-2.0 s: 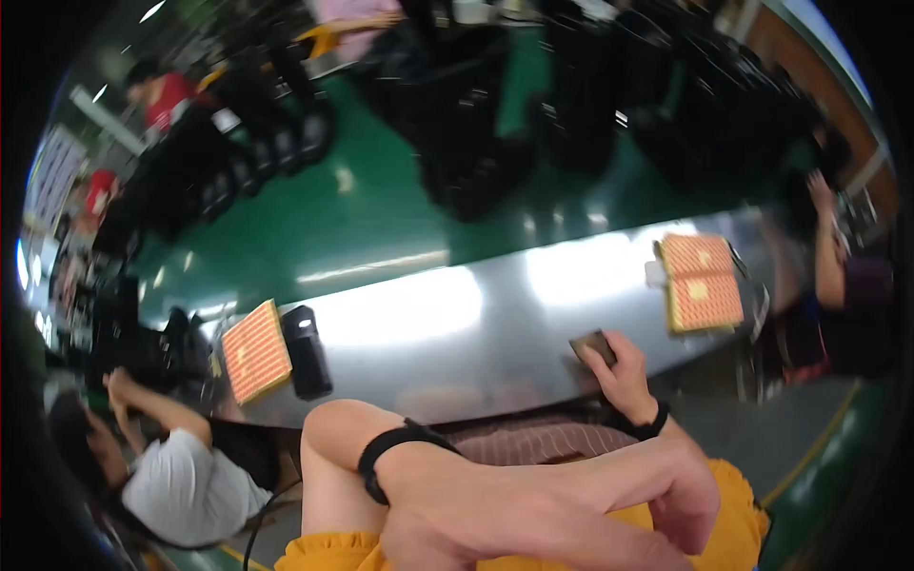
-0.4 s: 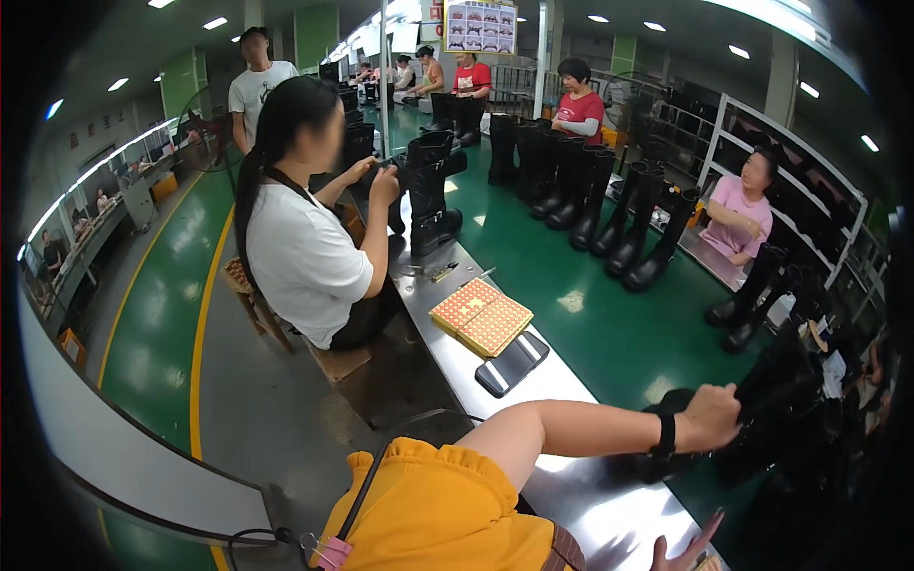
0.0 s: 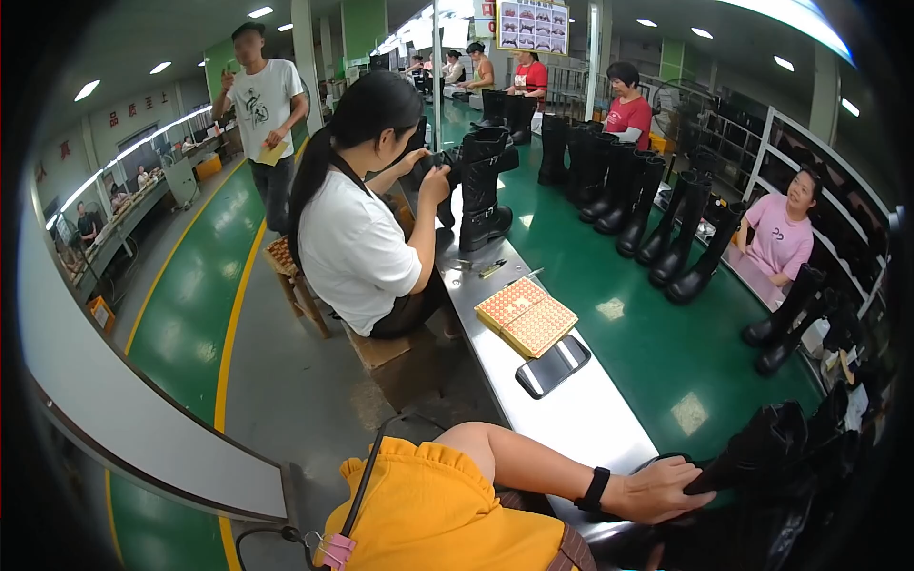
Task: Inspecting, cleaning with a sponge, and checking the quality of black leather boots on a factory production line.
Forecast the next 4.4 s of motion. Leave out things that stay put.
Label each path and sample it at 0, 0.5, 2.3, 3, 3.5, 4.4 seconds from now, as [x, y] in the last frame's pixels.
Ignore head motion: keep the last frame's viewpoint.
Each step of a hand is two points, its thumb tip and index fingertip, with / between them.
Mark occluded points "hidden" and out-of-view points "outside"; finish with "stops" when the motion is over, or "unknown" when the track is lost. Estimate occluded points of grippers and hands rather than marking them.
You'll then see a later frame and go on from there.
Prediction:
black quilted leather boot: [735, 464] [721, 440] [702, 455] [703, 470] [702, 460] [745, 482]
black quilted leather boot: hidden [744, 562] outside stops
left hand: [679, 520]/[704, 496] [675, 484]/[695, 475] [641, 499]/[663, 486] [612, 502]/[638, 506] [628, 485]/[666, 483] [665, 550]/[669, 537]
right hand: [661, 538]/[688, 533] outside [696, 455]/[708, 448] [703, 482]/[703, 475] [712, 477]/[695, 477] [727, 493]/[705, 490]

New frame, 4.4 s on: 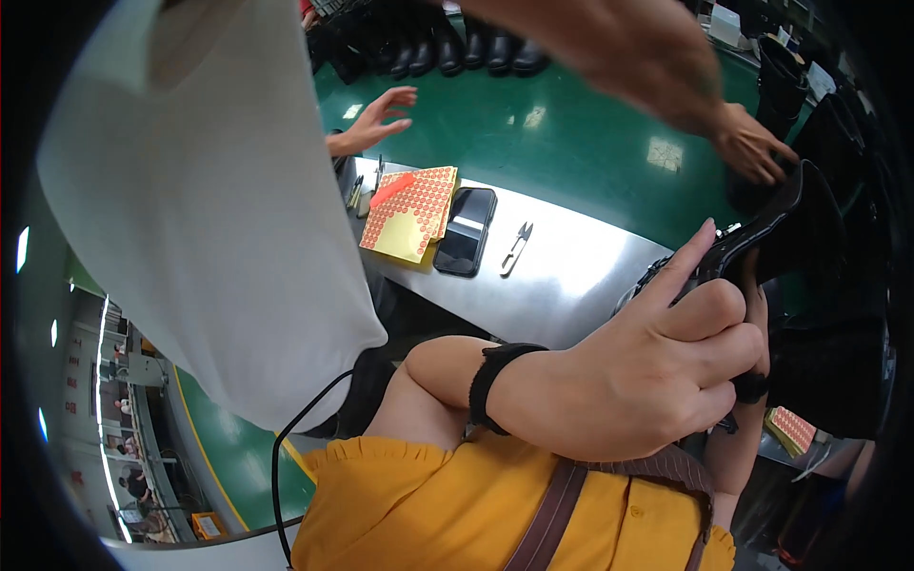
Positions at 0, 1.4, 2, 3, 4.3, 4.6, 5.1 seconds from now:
black quilted leather boot: [764, 250] [756, 260] [734, 259] [636, 211] [683, 217] stops
black quilted leather boot: [828, 364] [828, 364] [828, 364] [828, 364] [840, 360] [828, 340] [828, 344]
left hand: [691, 417]/[687, 396] [677, 422]/[701, 408] [665, 376]/[700, 362] [651, 319]/[642, 293] [796, 322]/[795, 290] [803, 254]/[774, 284] [795, 283]/[772, 285]
right hand: [749, 251]/[721, 252] [733, 258]/[714, 250] [733, 251]/[716, 243] [658, 323]/[657, 334] unknown

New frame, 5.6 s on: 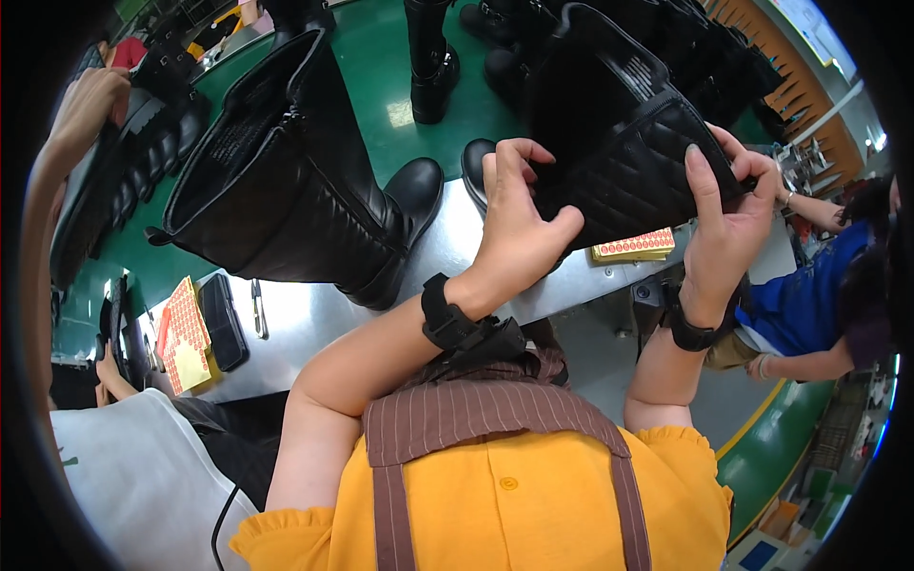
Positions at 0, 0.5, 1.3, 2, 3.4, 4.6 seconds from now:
black quilted leather boot: [621, 150] [636, 142] [615, 161] [612, 162] [642, 173] [643, 161]
left hand: [600, 205]/[544, 149] [581, 197]/[575, 159] [487, 230]/[486, 216] [546, 171]/[549, 198] [633, 154]/[628, 188] [637, 76]/[618, 82]
right hand: [693, 150]/[733, 168] [697, 145]/[736, 158] [578, 235]/[633, 179] [540, 251]/[547, 222] [540, 273]/[553, 221] [672, 92]/[668, 92]

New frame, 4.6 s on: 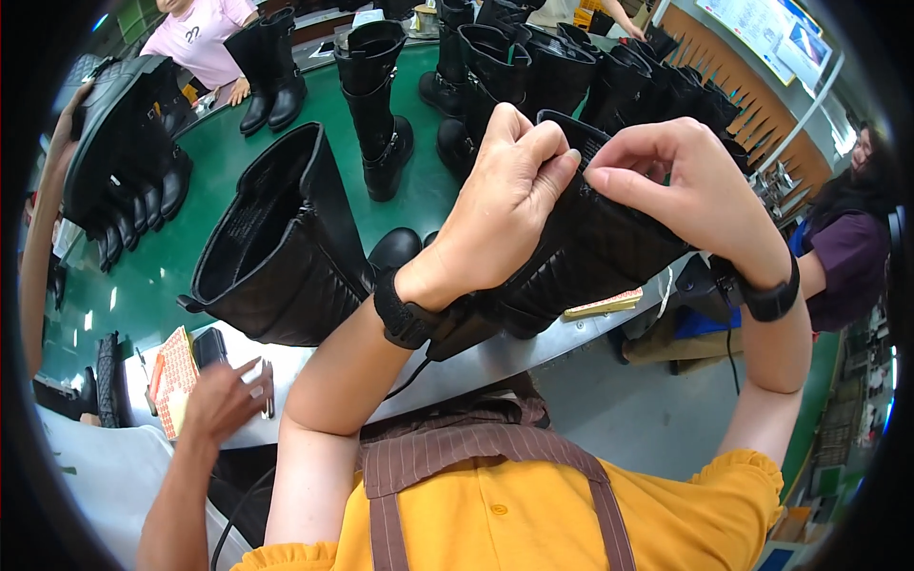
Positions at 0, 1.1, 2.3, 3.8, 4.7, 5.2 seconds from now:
black quilted leather boot: [586, 236] [553, 227] [571, 237] [590, 247] [577, 259] [582, 250]
left hand: [574, 164]/[558, 171] [470, 312]/[471, 325] [457, 287]/[481, 290] [482, 302]/[483, 281] [470, 258]/[514, 272] [469, 258]/[522, 271]
right hand: [604, 177]/[604, 174] [508, 334]/[521, 294] [524, 346]/[535, 304] [645, 275]/[646, 230] [640, 250]/[644, 228] [634, 252]/[651, 219]

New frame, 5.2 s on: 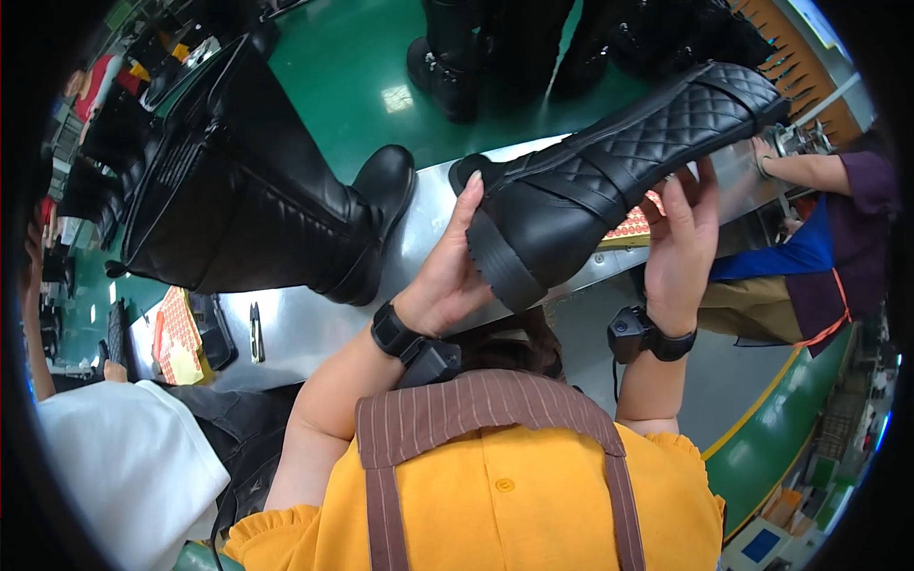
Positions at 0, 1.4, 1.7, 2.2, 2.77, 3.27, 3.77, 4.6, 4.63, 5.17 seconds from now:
black quilted leather boot: [257, 200] [257, 200] [257, 200] [257, 200] [257, 200] [257, 200] [384, 164] [427, 174] stops
black quilted leather boot: [607, 171] [583, 147] [588, 146] [594, 162] [600, 159] [586, 126] [551, 138] [517, 153] stops
left hand: [467, 176]/[533, 192] [468, 194]/[540, 208] [463, 190]/[531, 202] [465, 186]/[522, 196] [477, 199]/[502, 197] [389, 322]/[352, 310] [442, 275]/[407, 241] [465, 316]/[399, 208] stops
right hand: [672, 179]/[691, 144] [608, 159]/[613, 149] [611, 171]/[618, 156] [601, 225]/[622, 189] [592, 274]/[594, 195] [508, 260]/[525, 227] [467, 283]/[481, 238] [507, 290]/[552, 192] [507, 291]/[553, 192] [506, 302]/[553, 193]

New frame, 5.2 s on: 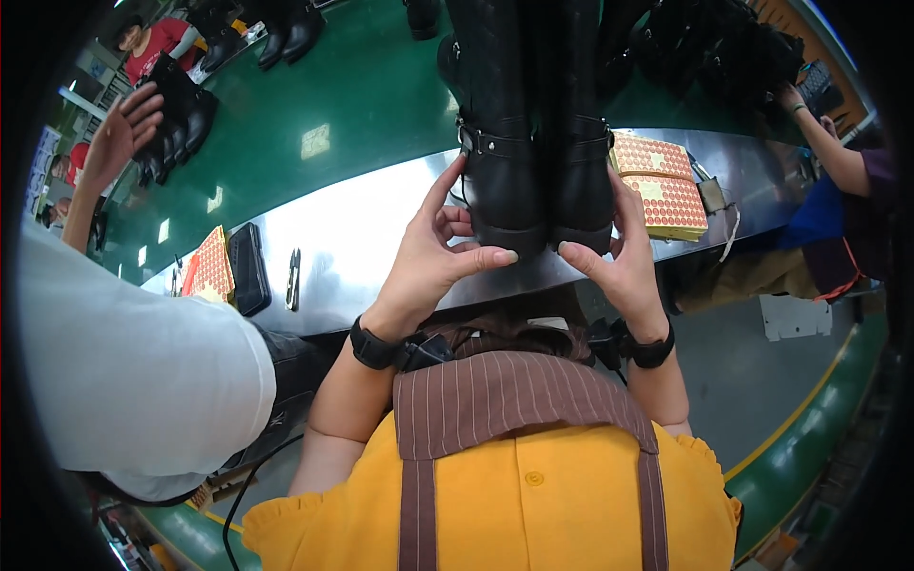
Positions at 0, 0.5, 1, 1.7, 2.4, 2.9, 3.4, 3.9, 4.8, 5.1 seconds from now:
black quilted leather boot: [498, 121] [491, 124] [480, 94] [471, 85] [354, 83] [483, 88] [523, 112] [483, 120] [319, 18] outside
black quilted leather boot: [576, 121] [568, 120] [558, 88] [545, 78] [423, 182] [381, 153] [394, 135] [389, 140] [275, 29] outside
left hand: [513, 261]/[459, 165] [482, 214]/[455, 165] [474, 219]/[452, 166] [432, 181]/[443, 158] [415, 207]/[368, 169] [400, 125]/[407, 105] [458, 253]/[408, 216] [487, 213]/[449, 195] [322, 36]/[310, 40] [340, 9]/[313, 9]
right hand: [557, 253]/[603, 164] [557, 256]/[599, 162] [552, 259]/[597, 164] [532, 249]/[585, 154] [482, 321]/[476, 249] [542, 226]/[566, 139] [499, 239]/[529, 168] [484, 303]/[504, 202] [550, 259]/[555, 246] [565, 286]/[564, 264]

